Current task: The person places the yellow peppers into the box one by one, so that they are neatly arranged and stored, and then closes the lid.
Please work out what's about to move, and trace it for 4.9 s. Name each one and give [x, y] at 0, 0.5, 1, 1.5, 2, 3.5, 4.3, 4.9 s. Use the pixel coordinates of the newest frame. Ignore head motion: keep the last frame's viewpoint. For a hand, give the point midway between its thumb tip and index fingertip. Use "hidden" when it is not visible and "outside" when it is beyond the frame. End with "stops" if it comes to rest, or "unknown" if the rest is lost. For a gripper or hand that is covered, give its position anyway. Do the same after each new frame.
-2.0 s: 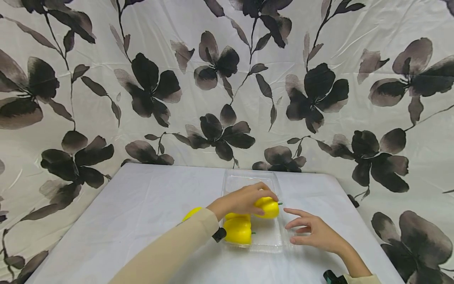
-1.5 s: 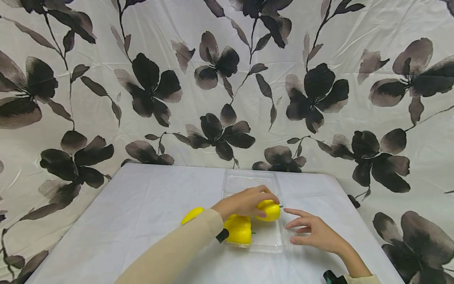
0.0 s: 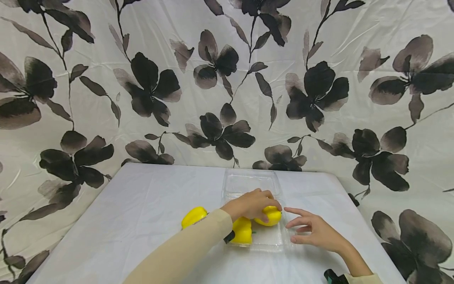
yellow bell pepper: [194, 218] [194, 218] [194, 218] [194, 218] [194, 218] [197, 222] [197, 221] [206, 209]
left hand: [267, 215] [266, 214] [263, 213] [255, 204] [223, 193] [195, 219] [195, 217] [205, 208]

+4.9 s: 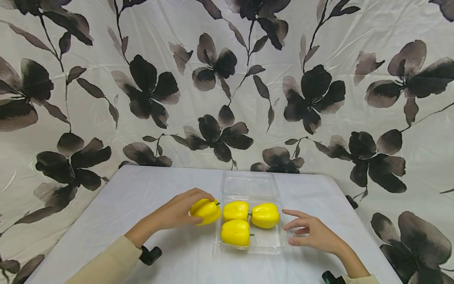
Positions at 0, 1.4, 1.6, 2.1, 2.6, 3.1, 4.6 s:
yellow bell pepper: [205, 211] [262, 223] [265, 226] [268, 232] [270, 234] stops
left hand: [203, 210] [259, 220] [261, 224] [265, 230] [266, 232] [265, 233] [263, 237]

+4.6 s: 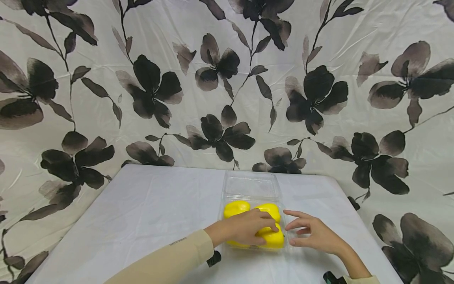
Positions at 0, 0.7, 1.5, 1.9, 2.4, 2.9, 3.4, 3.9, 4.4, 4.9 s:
left hand: [264, 236] [264, 237] [234, 196] [221, 184] [217, 181] [219, 182] [219, 180] [219, 175] stops

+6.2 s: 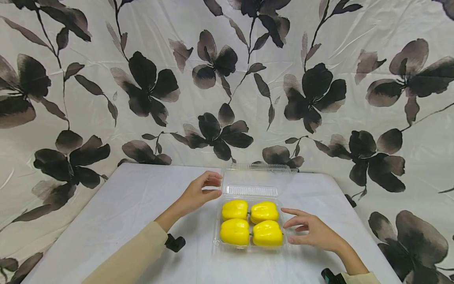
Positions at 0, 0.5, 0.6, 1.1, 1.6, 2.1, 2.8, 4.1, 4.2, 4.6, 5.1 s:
clear plastic clamshell box: [252, 210] [252, 215] [252, 216] [252, 219] stops
left hand: [215, 185] [213, 195] [212, 196] [211, 200] [211, 206] [212, 216] [213, 223] stops

